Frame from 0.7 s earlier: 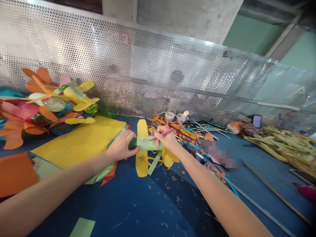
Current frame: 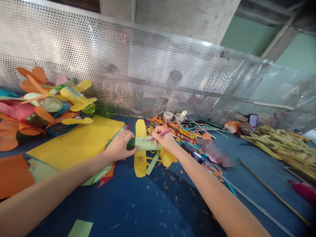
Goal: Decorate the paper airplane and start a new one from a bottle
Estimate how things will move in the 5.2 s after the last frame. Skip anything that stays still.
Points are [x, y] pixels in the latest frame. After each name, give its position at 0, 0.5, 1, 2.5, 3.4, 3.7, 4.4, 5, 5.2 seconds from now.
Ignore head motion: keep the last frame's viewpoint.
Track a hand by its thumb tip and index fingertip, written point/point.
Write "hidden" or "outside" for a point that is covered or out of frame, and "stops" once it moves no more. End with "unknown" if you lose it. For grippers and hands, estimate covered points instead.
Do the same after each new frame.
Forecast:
pink pen: [161, 134] [161, 134] [162, 134] [168, 139] stops
right hand: [152, 133]/[157, 136] [152, 134]/[157, 137] [153, 133]/[157, 136] [160, 133]/[164, 141] stops

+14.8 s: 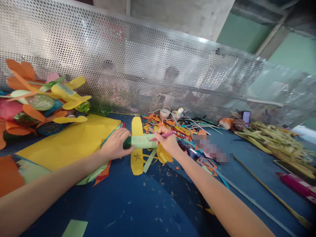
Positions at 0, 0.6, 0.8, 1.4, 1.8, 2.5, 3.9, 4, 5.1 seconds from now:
green bottle airplane with yellow paper wings: [142, 142] [142, 142] [142, 141] [142, 140] [142, 139] [140, 140] [137, 123] [139, 126] [141, 138]
pink pen: [163, 136] [162, 136] [163, 136] [178, 128] [179, 130] [174, 130] [165, 132] [163, 134] [159, 135]
left hand: [133, 145]/[131, 139] [132, 145]/[131, 139] [133, 145]/[131, 139] [133, 141]/[131, 136] [132, 139]/[130, 135] [131, 129]/[127, 127] [128, 125]/[115, 115] [131, 128]/[115, 116] [136, 135]/[136, 130]
right hand: [155, 134]/[160, 138] [154, 134]/[158, 140] [154, 134]/[158, 140] [173, 122]/[174, 124] [174, 122]/[171, 126] [169, 125]/[167, 127] [157, 129]/[160, 132] [154, 130]/[156, 133] [150, 140]/[153, 132]

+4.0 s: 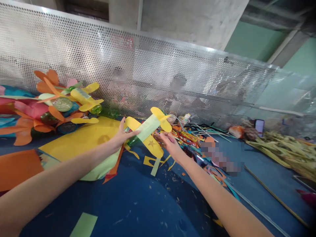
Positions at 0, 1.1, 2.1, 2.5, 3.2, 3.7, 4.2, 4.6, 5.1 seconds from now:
green bottle airplane with yellow paper wings: [147, 129] [148, 141] [150, 140] [150, 141] stops
pink pen: [169, 138] [166, 139] [172, 139] [171, 139] [170, 154] [168, 155] [171, 155] [172, 155] [170, 158]
left hand: [139, 131]/[124, 119] [143, 138]/[144, 133] [154, 157]/[157, 159] [152, 164]/[158, 161] [158, 179]/[159, 167] stops
right hand: [161, 134]/[163, 137] [157, 144]/[160, 136] [164, 144]/[167, 137] [164, 143]/[166, 135] [165, 149]/[167, 152] [161, 151]/[164, 155] [165, 151]/[169, 155] [166, 150]/[170, 155] [164, 155]/[168, 159]

